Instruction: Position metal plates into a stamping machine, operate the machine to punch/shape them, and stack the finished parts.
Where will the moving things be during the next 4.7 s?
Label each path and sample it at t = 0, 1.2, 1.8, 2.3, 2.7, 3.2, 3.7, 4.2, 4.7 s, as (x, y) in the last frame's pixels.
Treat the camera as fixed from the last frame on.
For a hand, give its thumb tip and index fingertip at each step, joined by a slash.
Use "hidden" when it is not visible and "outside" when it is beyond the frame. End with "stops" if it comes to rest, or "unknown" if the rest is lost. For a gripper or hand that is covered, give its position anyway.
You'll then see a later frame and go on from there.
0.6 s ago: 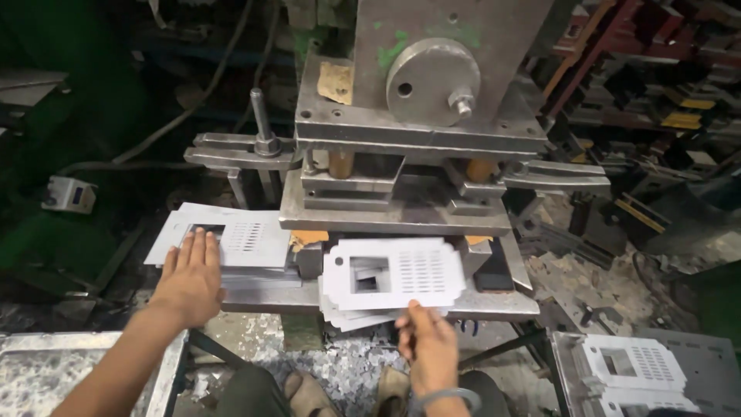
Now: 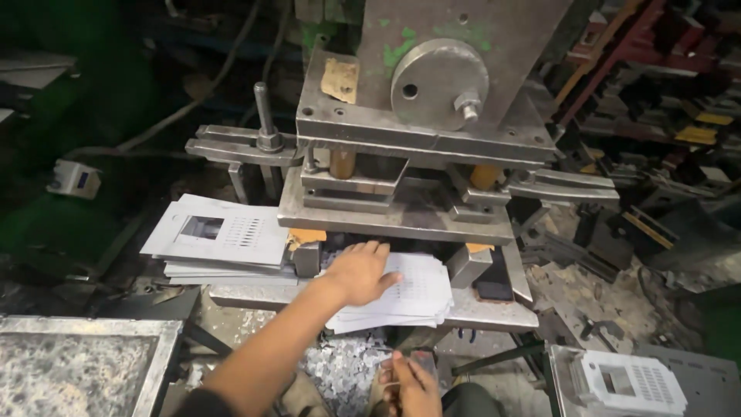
stack of punched metal plates with notched corners: (391, 294) (382, 349) (375, 325) (389, 373) (405, 262) (399, 256) stops
left hand: (400, 275)/(387, 248) (392, 314)/(364, 286) (385, 293)/(359, 282) (380, 373)/(372, 369) (393, 290)/(380, 253) (377, 267)/(352, 233) (393, 280)/(373, 234) (390, 278)/(369, 230) (396, 287)/(373, 236)
right hand: (396, 353)/(386, 366) (398, 340)/(387, 330) (392, 304)/(375, 296) unknown

